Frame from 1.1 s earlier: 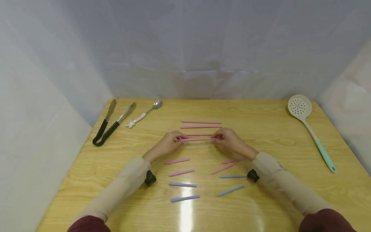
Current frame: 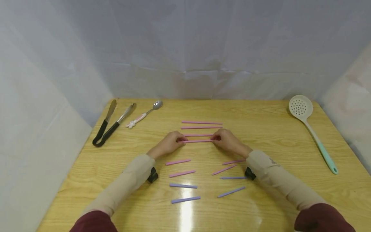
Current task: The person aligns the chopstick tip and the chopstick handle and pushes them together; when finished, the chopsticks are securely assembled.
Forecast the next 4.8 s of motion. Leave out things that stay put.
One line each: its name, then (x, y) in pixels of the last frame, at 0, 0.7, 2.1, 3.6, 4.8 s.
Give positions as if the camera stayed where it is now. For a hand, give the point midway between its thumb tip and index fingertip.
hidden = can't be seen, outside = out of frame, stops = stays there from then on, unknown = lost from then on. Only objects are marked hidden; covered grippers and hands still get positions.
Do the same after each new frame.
pink chopstick handle: (178, 162) (178, 162) (178, 162) (192, 155) (192, 154)
pink chopstick tip: (234, 162) (234, 162) (234, 162) (215, 154) (216, 154)
left hand: (182, 141) (178, 146) (175, 160) (187, 155) (188, 153)
right hand: (207, 140) (217, 142) (228, 161) (212, 154) (209, 154)

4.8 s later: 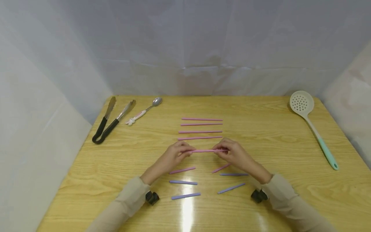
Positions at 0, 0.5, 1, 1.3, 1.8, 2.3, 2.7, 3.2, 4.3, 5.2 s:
pink chopstick handle: (183, 170) (183, 170) (183, 170) (183, 170) (183, 170) (183, 170) (183, 170) (183, 170) (186, 167) (190, 163)
pink chopstick tip: (223, 168) (223, 168) (223, 168) (223, 168) (223, 168) (223, 168) (223, 168) (223, 168) (220, 164) (215, 161)
left hand: (188, 151) (188, 150) (187, 150) (187, 147) (184, 147) (185, 146) (184, 146) (180, 150) (183, 165) (186, 161)
right hand: (208, 151) (207, 151) (207, 150) (210, 146) (210, 146) (210, 145) (210, 145) (215, 151) (217, 163) (213, 161)

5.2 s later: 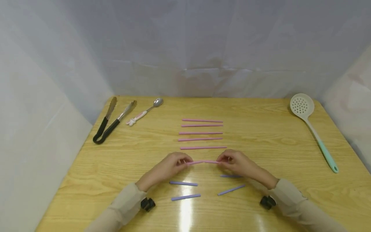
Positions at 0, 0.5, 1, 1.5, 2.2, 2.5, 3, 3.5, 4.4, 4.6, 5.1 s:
pink chopstick handle: (191, 164) (191, 161) (194, 160) (194, 163) (191, 153) stops
pink chopstick tip: (216, 162) (216, 161) (218, 159) (217, 163) (214, 153) stops
left hand: (187, 162) (187, 160) (190, 159) (190, 161) (187, 153) (184, 153) (185, 155) (184, 154) (181, 156) (180, 162) (179, 180)
right hand: (213, 162) (212, 160) (211, 159) (211, 162) (211, 153) (211, 151) (210, 152) (209, 153) (214, 154) (217, 160) (222, 174)

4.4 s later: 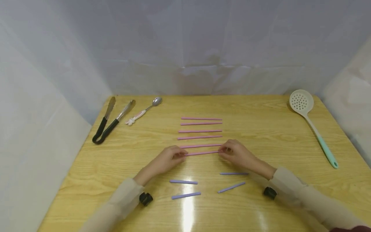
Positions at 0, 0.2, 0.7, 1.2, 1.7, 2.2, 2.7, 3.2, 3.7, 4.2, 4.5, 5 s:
blue chopstick handle: (184, 182) (184, 182) (184, 182) (184, 182) (192, 173) (194, 172) (194, 171) (196, 168) (195, 169) (196, 162) stops
blue chopstick tip: (235, 173) (235, 173) (235, 173) (233, 173) (224, 172) (222, 172) (221, 169) (220, 167) (219, 168) (221, 161) stops
left hand: (181, 155) (180, 161) (179, 179) (179, 180) (186, 173) (188, 171) (189, 171) (190, 166) (190, 168) (189, 161) stops
right hand: (213, 153) (217, 158) (222, 172) (224, 173) (215, 172) (213, 171) (213, 169) (212, 167) (212, 168) (217, 162) stops

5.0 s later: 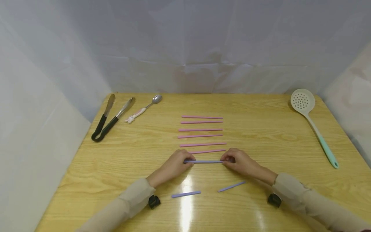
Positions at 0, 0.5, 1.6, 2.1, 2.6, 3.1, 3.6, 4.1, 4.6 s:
blue chopstick handle: (186, 194) (186, 194) (187, 194) (192, 184) (195, 178) (197, 177) stops
blue chopstick tip: (232, 186) (232, 186) (231, 188) (227, 184) (222, 177) stops
left hand: (190, 161) (190, 161) (185, 191) (189, 182) (192, 175) stops
right hand: (216, 161) (216, 161) (223, 186) (219, 182) (216, 176) (217, 175) (216, 173) stops

